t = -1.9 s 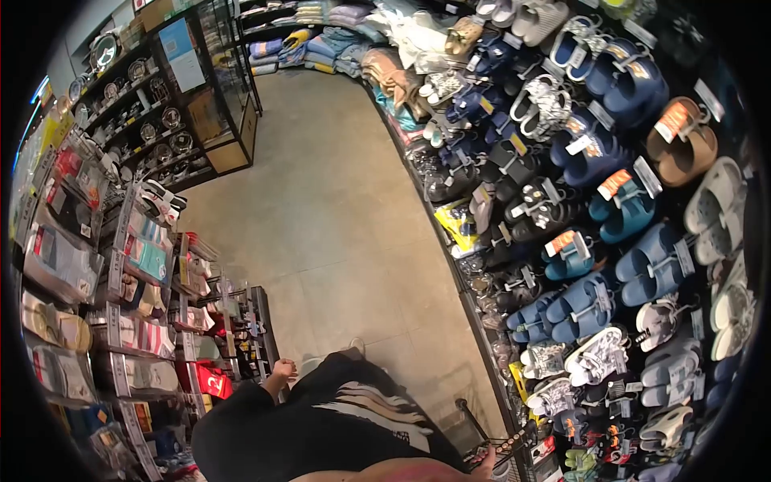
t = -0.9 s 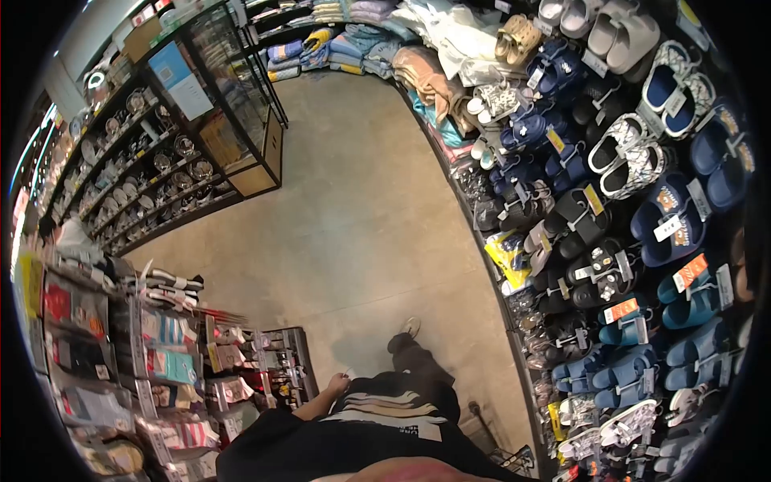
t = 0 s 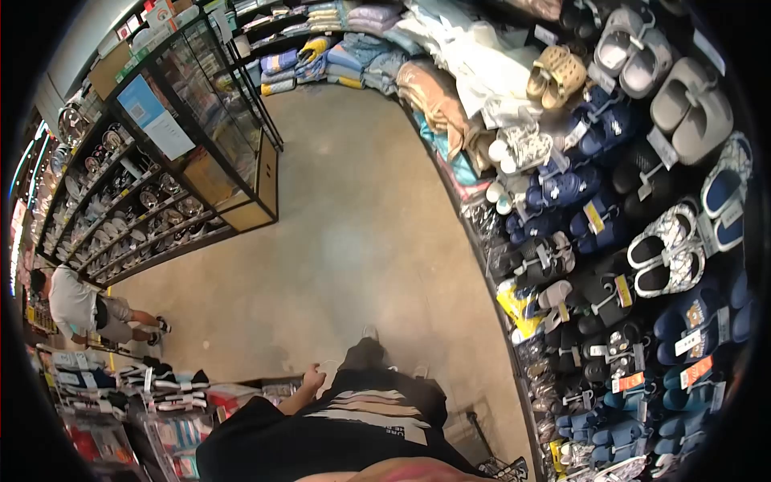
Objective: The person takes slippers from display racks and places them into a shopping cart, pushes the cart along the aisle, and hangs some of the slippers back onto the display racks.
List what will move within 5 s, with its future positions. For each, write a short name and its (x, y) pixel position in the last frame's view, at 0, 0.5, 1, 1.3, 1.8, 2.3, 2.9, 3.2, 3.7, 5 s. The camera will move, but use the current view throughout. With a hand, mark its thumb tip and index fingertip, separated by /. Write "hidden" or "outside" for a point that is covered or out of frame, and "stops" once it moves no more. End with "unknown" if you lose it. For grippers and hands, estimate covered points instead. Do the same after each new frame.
black wire shopping cart: (501, 468) (483, 435) (468, 382) (457, 351) (430, 319) (393, 278) (410, 261) (397, 236) (399, 251) (391, 236)
left hand: (325, 373)/(318, 363) (299, 319)/(297, 313) (294, 312)/(295, 313) (296, 270)/(297, 271) (285, 225)/(289, 220) (274, 198)/(280, 194) (313, 185)/(317, 183) (343, 154)/(347, 156) (315, 41)/(318, 40) (313, 40)/(311, 36)
right hand: (498, 449)/(497, 455) (473, 429)/(474, 434) (466, 384)/(470, 389) (462, 344)/(467, 349) (428, 312)/(434, 317) (371, 268)/(378, 264) (383, 250)/(389, 249) (373, 222)/(382, 221) (392, 212)/(393, 223) (389, 194)/(387, 206)

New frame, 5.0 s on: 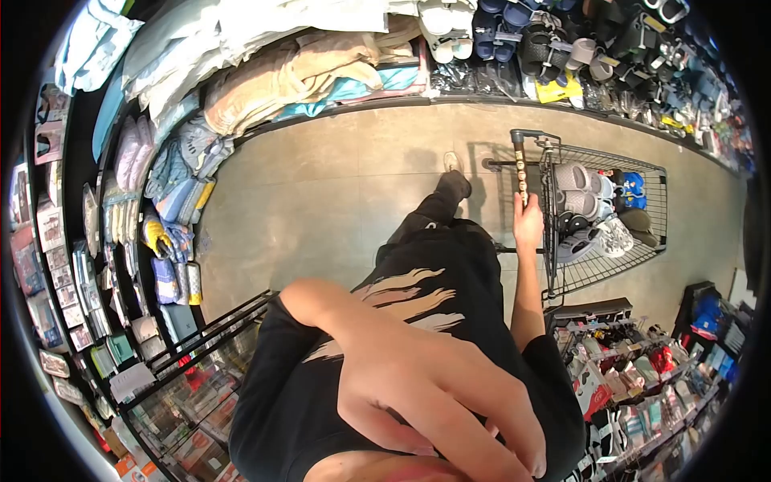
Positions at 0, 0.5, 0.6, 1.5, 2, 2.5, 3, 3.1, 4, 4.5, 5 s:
left hand: (430, 448)/outside (442, 456)/outside (442, 450)/outside outside (341, 469)/outside (423, 457)/(460, 407) (337, 462)/(377, 447) (347, 452)/(347, 444) (536, 247)/(570, 235) (475, 196)/(507, 188) (481, 192)/(511, 188)
right hand: (519, 194)/(526, 201) (520, 194)/(527, 202) (520, 194)/(527, 202) (517, 194)/(524, 203) (516, 194)/(523, 204) (513, 196)/(521, 205) (512, 197)/(520, 202) (511, 198)/(521, 202) (496, 211)/(505, 208) (529, 258)/(536, 242) (528, 257)/(540, 246)

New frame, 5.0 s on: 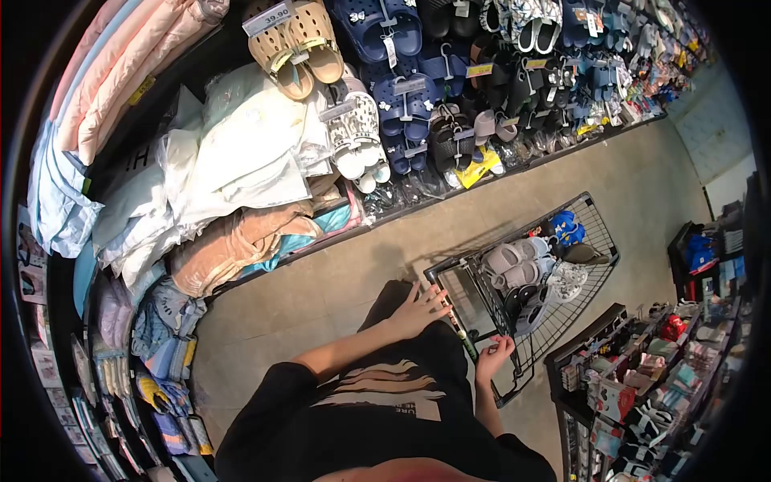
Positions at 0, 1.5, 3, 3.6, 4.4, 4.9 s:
black wire shopping cart: (532, 277) (525, 254) (603, 254) (614, 230) (637, 199) (661, 189)
left hand: (427, 320)/(450, 308) (416, 284)/(419, 276) (549, 240)/(547, 238) (568, 216)/(566, 213) (610, 199)/(607, 196) (634, 191)/(631, 189)
right hand: (490, 348)/(496, 335) (454, 375)/(461, 371) (585, 319)/(593, 314) (606, 291)/(606, 292) (643, 259)/(642, 261) (665, 241)/(663, 244)

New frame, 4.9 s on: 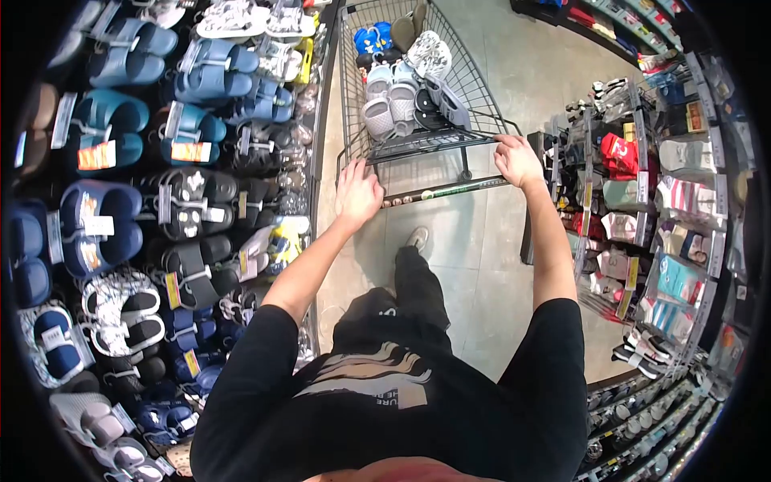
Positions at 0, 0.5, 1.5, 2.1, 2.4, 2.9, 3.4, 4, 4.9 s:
black wire shopping cart: (410, 94) (414, 50) (407, 20) outside outside outside outside outside outside
left hand: (376, 185)/(371, 182) (358, 118)/(354, 116) (371, 89)/(352, 91) (362, 38)/(352, 43) (367, 33)/(354, 39) (388, 8)/(373, 13) outside outside outside
right hand: (497, 155)/(501, 155) (479, 104)/(487, 105) (452, 87)/(471, 84) (439, 53)/(458, 55) (442, 39)/(459, 41) (458, 8)/(467, 10) outside outside outside

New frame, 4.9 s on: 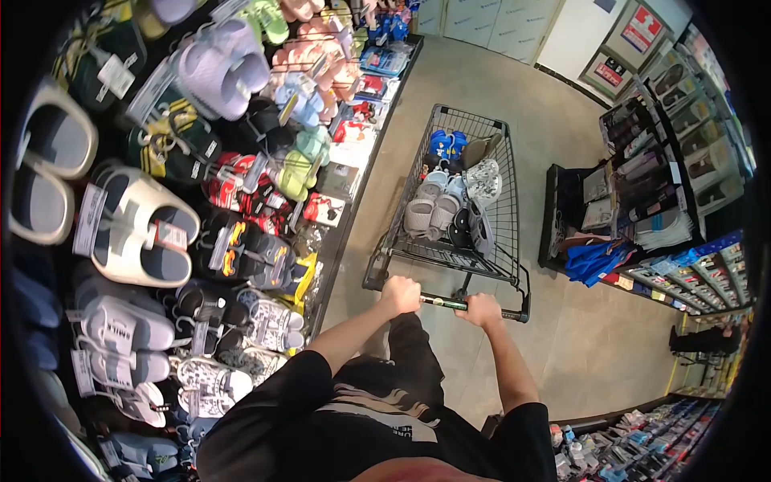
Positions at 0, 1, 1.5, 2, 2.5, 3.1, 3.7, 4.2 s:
black wire shopping cart: (455, 202) (476, 114) (464, 84) (464, 68) (475, 53) (481, 51) (478, 41) (475, 32)
left hand: (415, 300)/(408, 298) (435, 186)/(426, 184) (438, 141)/(434, 141) (450, 125)/(444, 125) (467, 107)/(458, 107) (479, 95)/(470, 96) (468, 79)/(464, 80) (462, 50)/(460, 46)
right hand: (457, 311)/(467, 307) (469, 197)/(480, 202) (474, 154)/(484, 158) (499, 118)/(498, 110) (510, 98)/(507, 92) (528, 91)/(525, 86) (521, 80)/(518, 76) (516, 68)/(513, 69)

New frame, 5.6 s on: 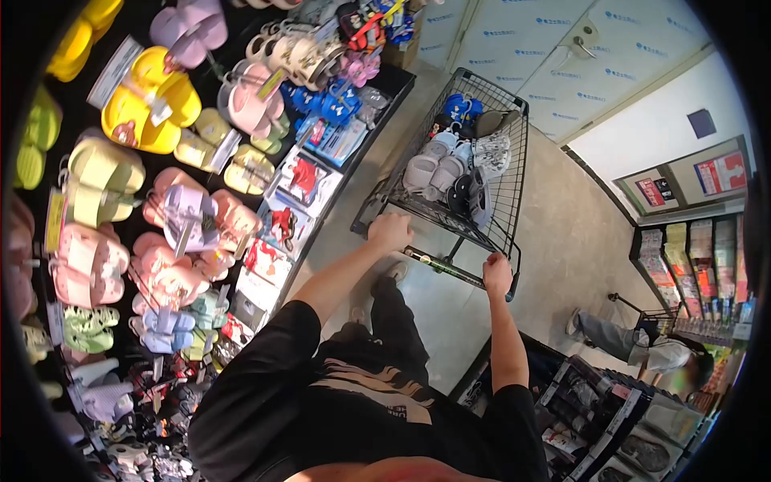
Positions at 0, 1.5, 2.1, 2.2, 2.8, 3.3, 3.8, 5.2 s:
black wire shopping cart: (455, 163) (482, 65) (478, 47) (478, 45) (484, 45) (489, 57) (479, 64) (421, 128)
left hand: (410, 231)/(405, 226) (446, 105)/(441, 108) (450, 74)/(446, 76) (451, 73)/(447, 75) (455, 86)/(453, 87) (459, 87)/(455, 89) (445, 101)/(445, 99) (403, 376)/(405, 372)
right hand: (490, 263)/(491, 261) (514, 139)/(518, 142) (513, 107)/(517, 110) (514, 104)/(518, 107) (512, 111)/(514, 116) (503, 119)/(504, 127) (458, 127)/(454, 128) (433, 183)/(449, 185)

